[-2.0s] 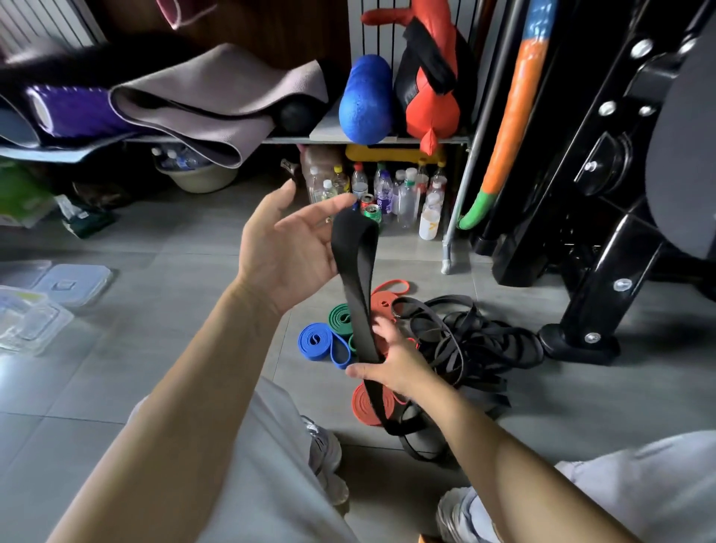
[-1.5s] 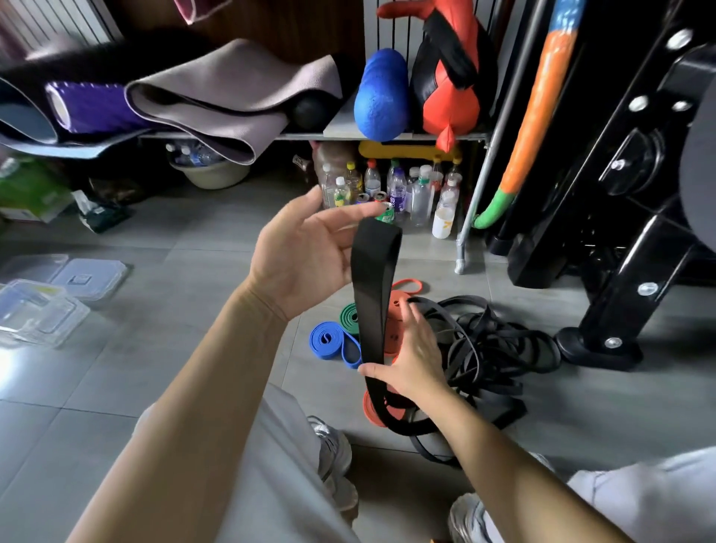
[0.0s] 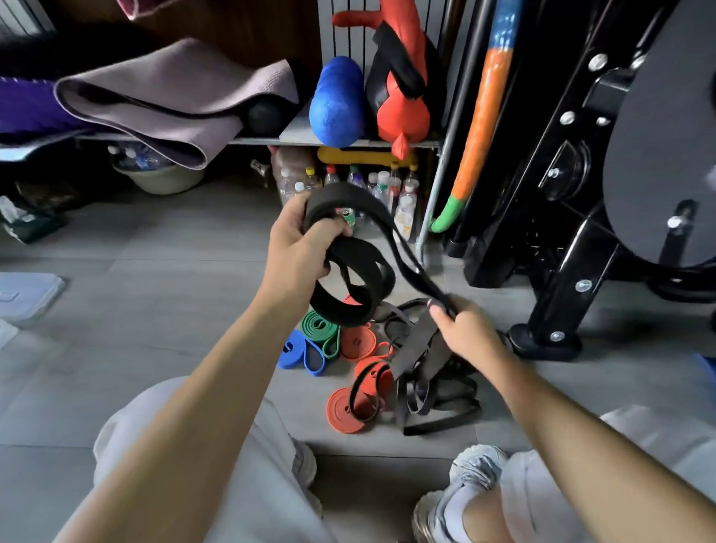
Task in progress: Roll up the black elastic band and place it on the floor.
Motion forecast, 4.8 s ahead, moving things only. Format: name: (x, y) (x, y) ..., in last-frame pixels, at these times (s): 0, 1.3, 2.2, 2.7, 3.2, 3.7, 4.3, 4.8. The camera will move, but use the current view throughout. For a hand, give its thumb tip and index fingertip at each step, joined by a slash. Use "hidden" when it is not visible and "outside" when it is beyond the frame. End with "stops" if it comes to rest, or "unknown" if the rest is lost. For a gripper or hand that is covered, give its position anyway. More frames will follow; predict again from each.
wide black elastic band: (358, 252) (352, 250) (294, 325) (333, 308) (385, 309) (403, 311) (396, 265) (355, 299)
tangle of black elastic bands: (431, 369) (431, 369) (446, 358) (466, 319) (494, 321) (485, 348) (498, 365) (461, 375)
left hand: (338, 229)/(337, 216) (368, 229)/(359, 233) (321, 301)/(311, 312) (366, 303)/(355, 307) (411, 319)/(405, 315) (415, 302)/(417, 299) (375, 247)/(388, 261) (355, 275)/(347, 278)
right hand: (433, 304)/(433, 308) (425, 282)/(423, 285) (414, 303)/(402, 295) (499, 218)/(493, 199) (544, 210)/(537, 209) (531, 292)/(542, 292) (409, 382)/(398, 343) (417, 334)/(413, 323)

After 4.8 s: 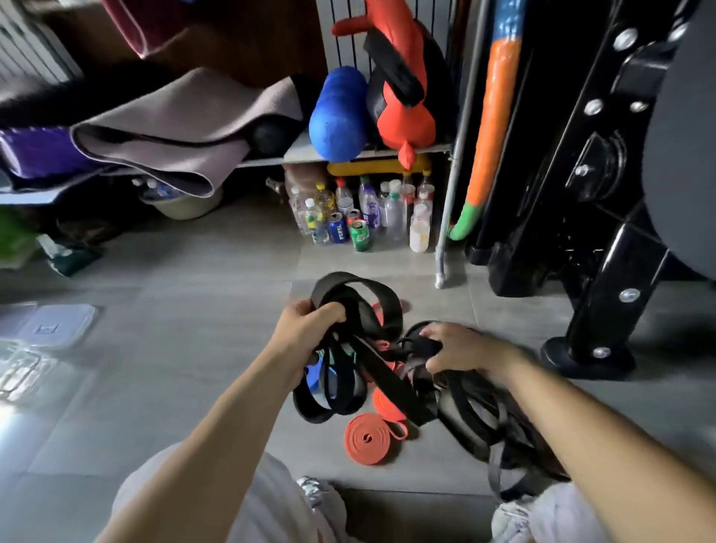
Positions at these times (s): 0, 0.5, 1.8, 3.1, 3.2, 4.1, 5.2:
wide black elastic band: (347, 341) (380, 335) (406, 523) (358, 518) (361, 519) outside outside
tangle of black elastic bands: (481, 414) (506, 379) (491, 443) stops
left hand: (345, 314)/(337, 317) (383, 324)/(374, 327) (420, 367)/(443, 384) outside/(338, 504) outside/(323, 506) outside outside
right hand: (428, 367)/(425, 352) (505, 263)/(511, 253) (422, 521)/(414, 451) outside/(361, 508) outside/(351, 512) outside outside

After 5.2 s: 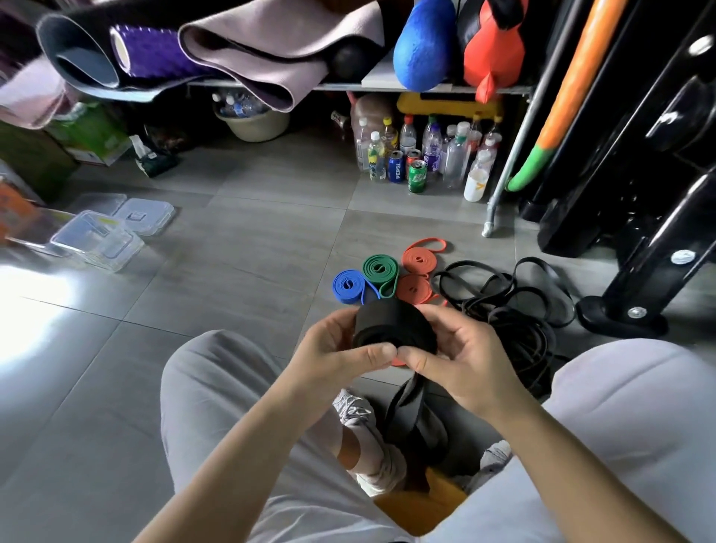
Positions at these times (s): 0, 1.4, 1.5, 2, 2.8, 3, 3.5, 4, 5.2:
wide black elastic band: (394, 327) (402, 364) (401, 367) (399, 330) (389, 319) (371, 298) (343, 226) (254, 39) (389, 299)
left hand: (396, 351)/(400, 322) (404, 387)/(400, 327) (399, 383)/(395, 338) (409, 364)/(396, 303) (391, 333)/(399, 295) (365, 322)/(374, 278) (329, 247)/(338, 199) (239, 44)/outside (378, 313)/(392, 268)
right hand: (395, 351)/(394, 315) (389, 384)/(386, 352) (390, 384)/(386, 355) (407, 365)/(401, 307) (393, 357)/(397, 312) (410, 348)/(403, 314) (435, 252)/(434, 229) (391, 94)/(386, 71) (406, 334)/(401, 290)

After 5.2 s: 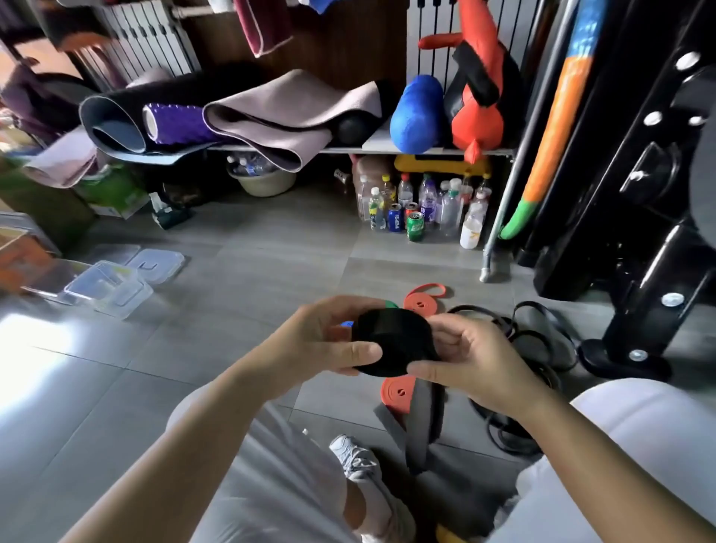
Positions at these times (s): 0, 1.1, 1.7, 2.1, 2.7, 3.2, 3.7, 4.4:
wide black elastic band: (393, 340) (387, 305) (391, 359) (388, 319) (389, 343) (393, 349) (386, 346) (401, 370)
left hand: (384, 352)/(395, 311) (375, 326)/(379, 287) (391, 371)/(379, 337) (377, 352)/(377, 301) (388, 360)/(394, 301) (390, 360)/(399, 328) (371, 359)/(386, 322) (395, 382)/(409, 327)
right hand: (410, 374)/(404, 332) (406, 352)/(402, 301) (392, 380)/(388, 351) (403, 371)/(398, 327) (395, 366)/(400, 346) (412, 389)/(405, 352) (413, 383)/(409, 347) (401, 386)/(407, 373)

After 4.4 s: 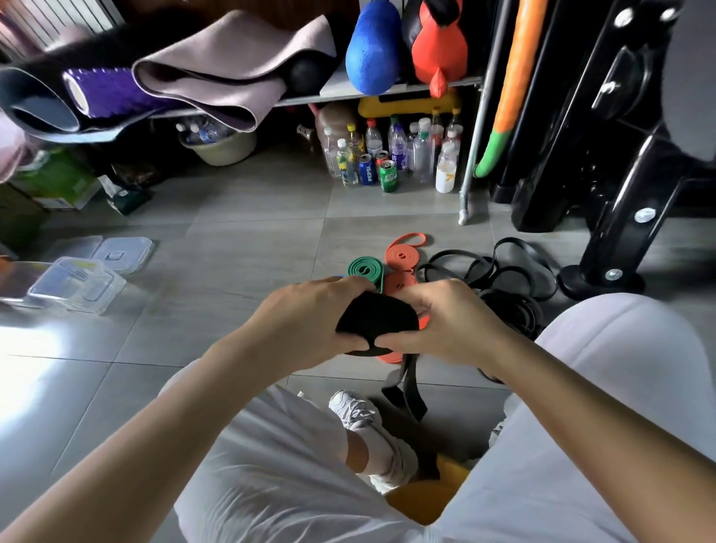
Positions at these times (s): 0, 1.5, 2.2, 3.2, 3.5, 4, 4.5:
wide black elastic band: (377, 321) (394, 285) (382, 289) (382, 297) (379, 314) (340, 266) (331, 208)
left hand: (373, 333)/(381, 276) (372, 298)/(385, 235) (377, 299)/(360, 240) (373, 311)/(368, 259) (374, 323)/(398, 257) (337, 277)/(315, 219) (330, 218)/(305, 176)
right hand: (377, 337)/(384, 323) (409, 309)/(403, 261) (407, 305)/(397, 268) (409, 312)/(397, 263) (384, 317)/(385, 262) (398, 286)/(400, 244) (366, 238)/(385, 194)

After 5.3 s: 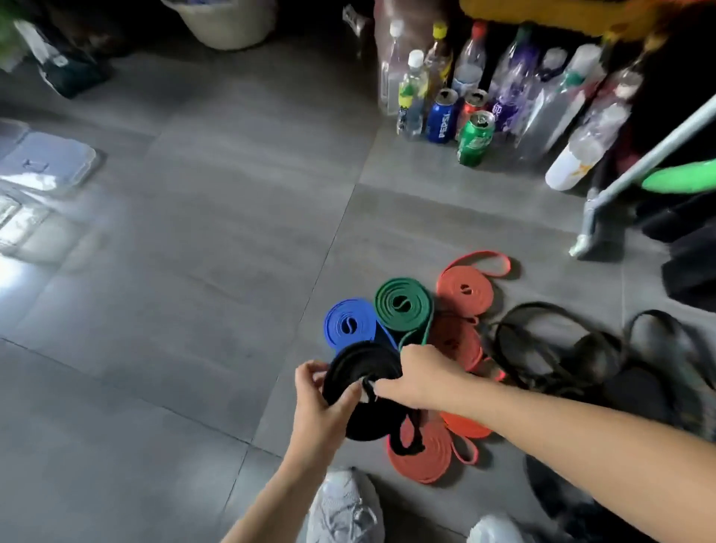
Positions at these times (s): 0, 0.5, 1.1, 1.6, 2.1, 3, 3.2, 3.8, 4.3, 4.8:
wide black elastic band: (366, 390) (326, 386) (326, 376) (341, 390) stops
left hand: (356, 383)/(333, 366) (312, 380)/(307, 362) (318, 375)/(303, 343) (343, 374)/(325, 330) (453, 407)/(450, 354) unknown
right hand: (368, 380)/(405, 381) (326, 387)/(360, 379) (347, 375)/(362, 374) (444, 416)/(445, 413) (541, 428)/(567, 443) unknown

